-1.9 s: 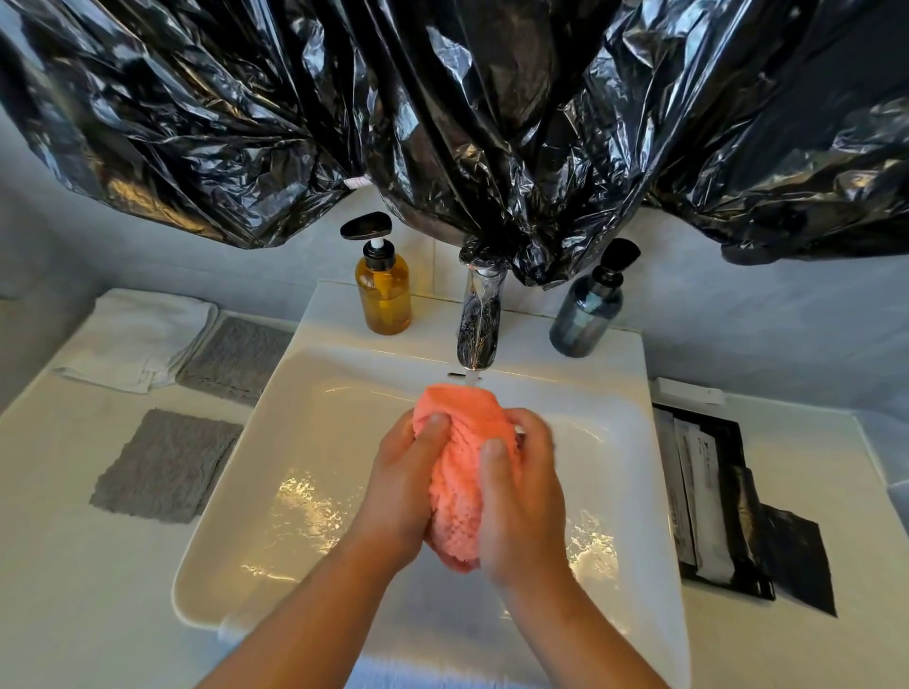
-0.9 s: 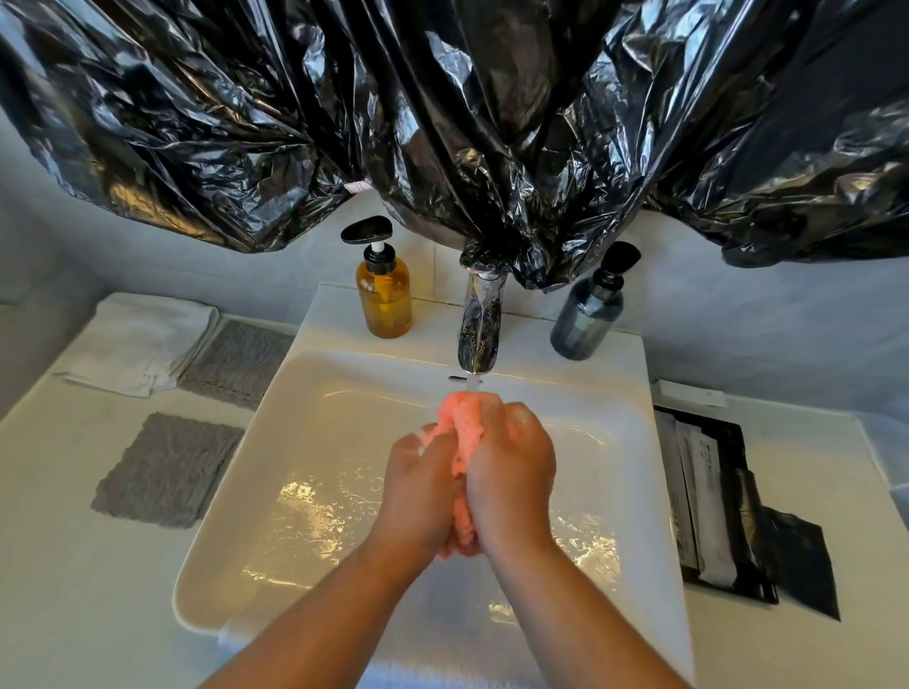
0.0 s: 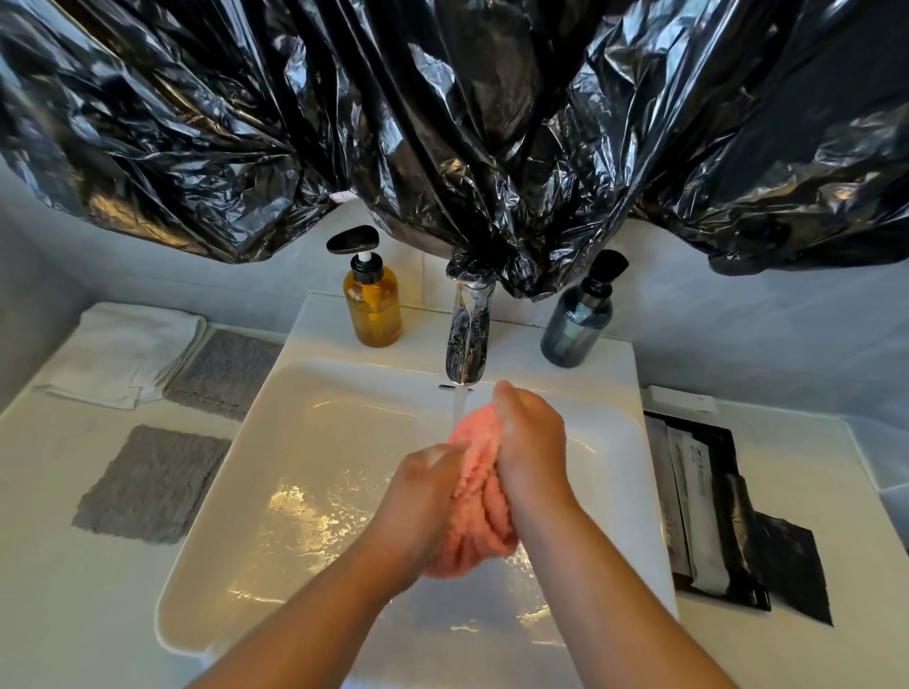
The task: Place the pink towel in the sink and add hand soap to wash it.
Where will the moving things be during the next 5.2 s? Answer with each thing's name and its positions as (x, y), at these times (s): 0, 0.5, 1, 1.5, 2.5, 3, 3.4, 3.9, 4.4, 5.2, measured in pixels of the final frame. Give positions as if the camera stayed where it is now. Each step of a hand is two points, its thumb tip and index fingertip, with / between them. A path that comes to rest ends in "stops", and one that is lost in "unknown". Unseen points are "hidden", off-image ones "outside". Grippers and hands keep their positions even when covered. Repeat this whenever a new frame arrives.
pink towel: (477, 490) (453, 486) (470, 493) (456, 450) (475, 489) (473, 496) (475, 487) (471, 472) (497, 479) (474, 491)
left hand: (470, 436)/(495, 470) (451, 410)/(478, 441) (421, 419)/(479, 433) (445, 427)/(479, 452) (471, 477)/(494, 500) (461, 421)/(487, 462) (465, 493)/(486, 523) (425, 416)/(439, 422) (469, 432)/(454, 412) (469, 445)/(473, 437)
right hand: (500, 382)/(493, 417) (463, 424)/(453, 427) (460, 398)/(439, 416) (479, 450)/(477, 421) (503, 389)/(493, 385) (494, 453)/(479, 453) (507, 385)/(499, 386) (508, 442)/(493, 450) (506, 425)/(509, 430) (511, 420)/(505, 436)

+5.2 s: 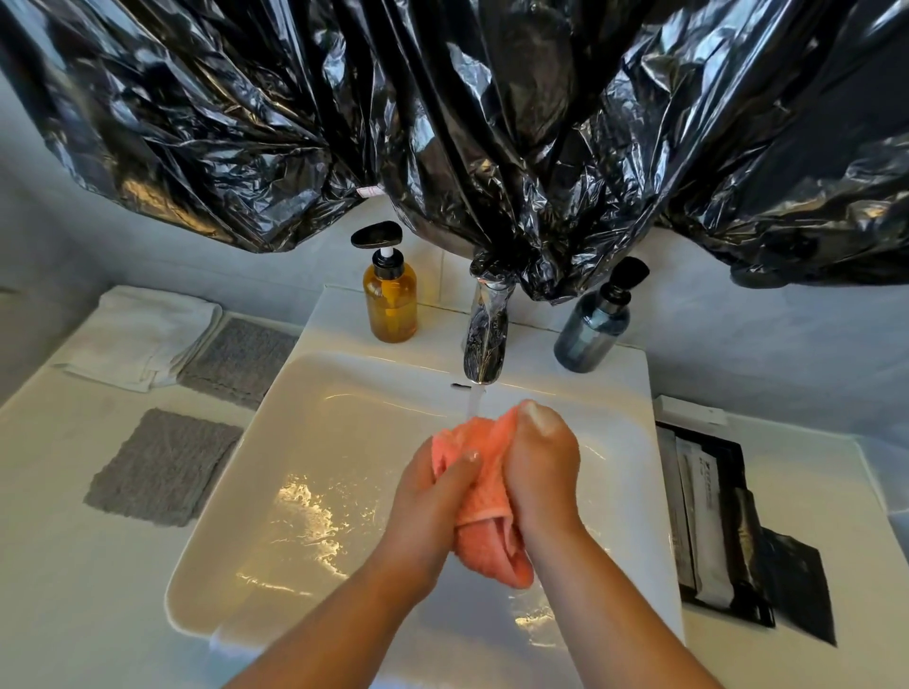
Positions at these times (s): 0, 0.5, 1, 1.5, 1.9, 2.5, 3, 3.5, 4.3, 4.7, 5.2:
pink towel: (486, 490) (467, 453) (467, 461) (467, 484) (444, 470) (419, 474) (440, 503) (427, 471) (416, 473) (350, 456) (362, 450)
left hand: (485, 444)/(487, 436) (471, 420)/(485, 434) (453, 416)/(451, 420) (463, 427)/(496, 440) (383, 420)/(388, 414) (345, 399)/(364, 387) (447, 443)/(459, 439) (390, 459)/(398, 471) (398, 476)/(401, 439) (457, 422)/(465, 434) (458, 425)/(459, 467)
right hand: (525, 421)/(520, 437) (483, 442)/(477, 428) (481, 447)/(470, 431) (469, 412)/(469, 430) (496, 461)/(490, 448) (481, 438)/(454, 408) (454, 443)/(437, 463) (520, 406)/(498, 395) (474, 470)/(484, 468) (495, 417)/(468, 421) (461, 395)/(449, 417)

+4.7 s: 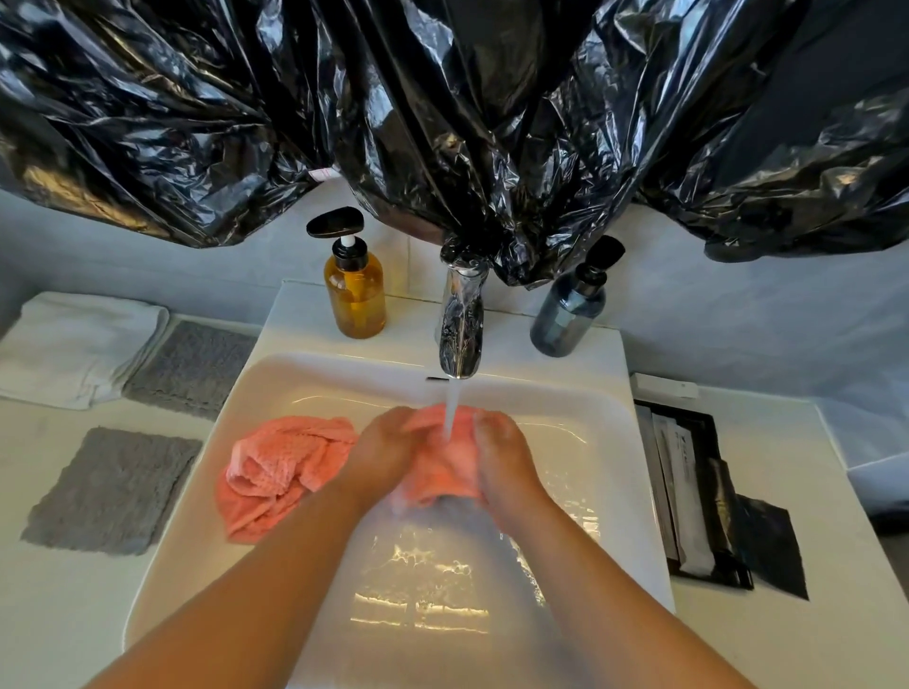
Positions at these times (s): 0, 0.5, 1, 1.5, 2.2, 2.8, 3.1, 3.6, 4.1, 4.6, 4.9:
pink towel: (324, 463) (336, 456) (396, 442) (417, 469) (408, 452) (328, 438) (338, 418) (327, 421) (400, 445) (412, 416) (335, 419)
left hand: (437, 418)/(445, 430) (437, 421)/(441, 465) (416, 393)/(421, 434) (436, 433)/(428, 455) (412, 473)/(411, 401) (429, 391)/(449, 408) (413, 470)/(406, 461) (424, 370)/(424, 410) (412, 443)/(417, 445) (418, 433)/(429, 410) (421, 392)/(426, 427)
right hand: (475, 410)/(448, 415) (438, 389)/(427, 413) (437, 426)/(412, 449) (453, 407)/(440, 415) (454, 397)/(437, 407) (419, 402)/(424, 398) (455, 368)/(445, 381) (436, 387)/(417, 410) (469, 403)/(459, 386) (442, 423)/(415, 420) (452, 411)/(437, 405)

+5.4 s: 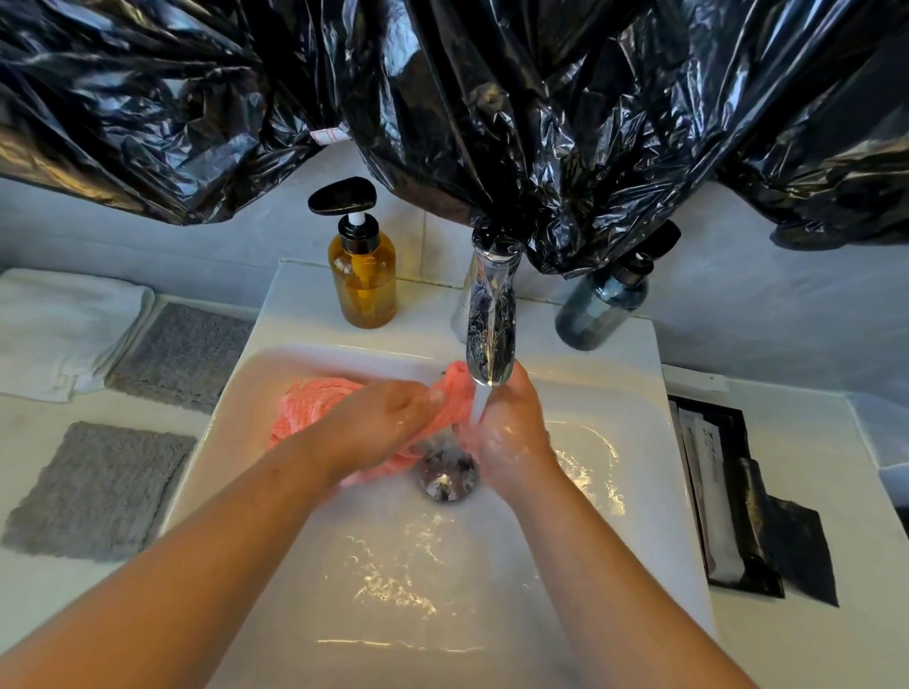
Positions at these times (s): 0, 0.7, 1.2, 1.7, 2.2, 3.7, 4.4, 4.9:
pink towel: (330, 409) (335, 409) (329, 420) (342, 434) (411, 432) (395, 460) (435, 480) (443, 492)
left hand: (447, 383)/(436, 425) (451, 400)/(418, 446) (456, 380)/(455, 425) (454, 395)/(456, 428) (397, 423)/(406, 431) (391, 427)/(418, 401) (450, 400)/(454, 444) (471, 440)/(466, 448)
right hand: (458, 364)/(451, 367) (468, 383)/(454, 397) (467, 379)/(451, 399) (460, 406)/(449, 424) (525, 396)/(505, 399) (425, 435)/(414, 419) (455, 418)/(455, 439) (467, 409)/(461, 408)

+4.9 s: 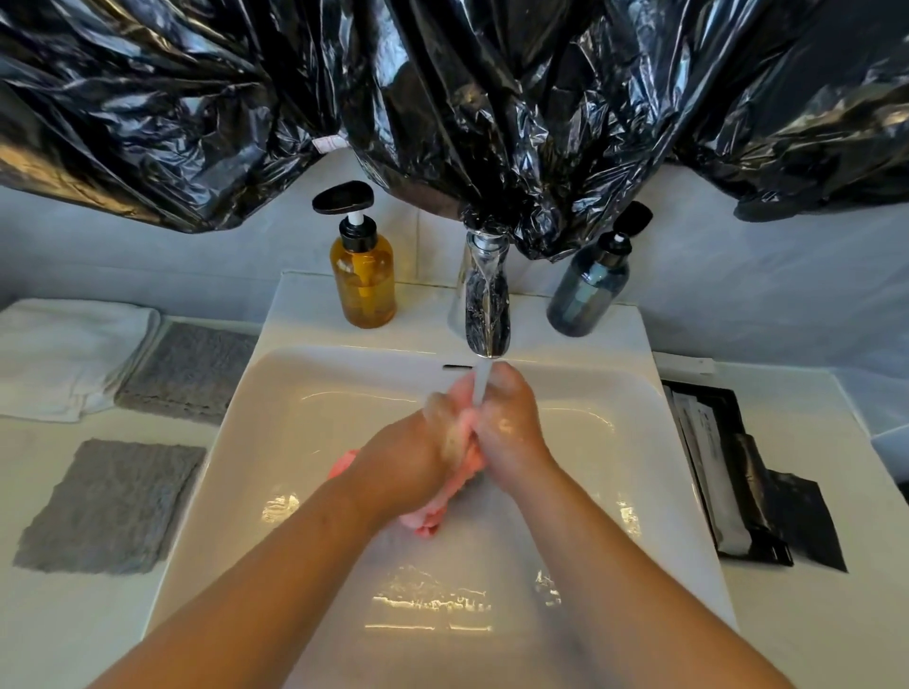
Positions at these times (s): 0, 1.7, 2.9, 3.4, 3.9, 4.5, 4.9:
pink towel: (452, 476) (448, 477) (431, 455) (425, 443) (429, 446) (416, 410) (439, 437)
left hand: (475, 422)/(471, 431) (470, 423)/(467, 428) (444, 367)/(448, 382) (447, 364)/(456, 389) (485, 406)/(477, 417) (395, 369)/(406, 358) (471, 392)/(487, 393)
right hand: (469, 397)/(462, 395) (458, 366)/(453, 378) (468, 379)/(452, 393) (473, 372)/(462, 372) (501, 352)/(484, 373) (475, 389)/(437, 400) (457, 379)/(440, 378)

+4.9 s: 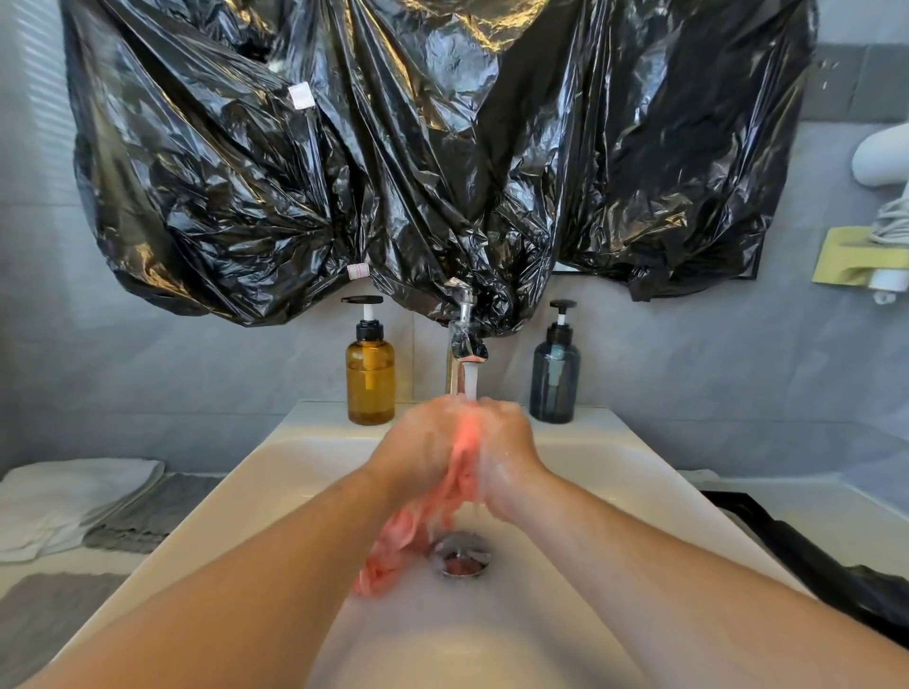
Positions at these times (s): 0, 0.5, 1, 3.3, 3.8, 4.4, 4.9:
pink towel: (440, 494) (434, 447) (440, 473) (447, 481) (451, 481) (458, 467) (432, 485)
left hand: (467, 426)/(481, 428) (432, 438)/(443, 427) (443, 413)/(446, 406) (454, 380)/(469, 399) (463, 395)/(471, 426) (467, 412)/(472, 435) (453, 384)/(474, 424)
right hand: (453, 427)/(438, 431) (518, 403)/(506, 413) (452, 413)/(447, 407) unknown

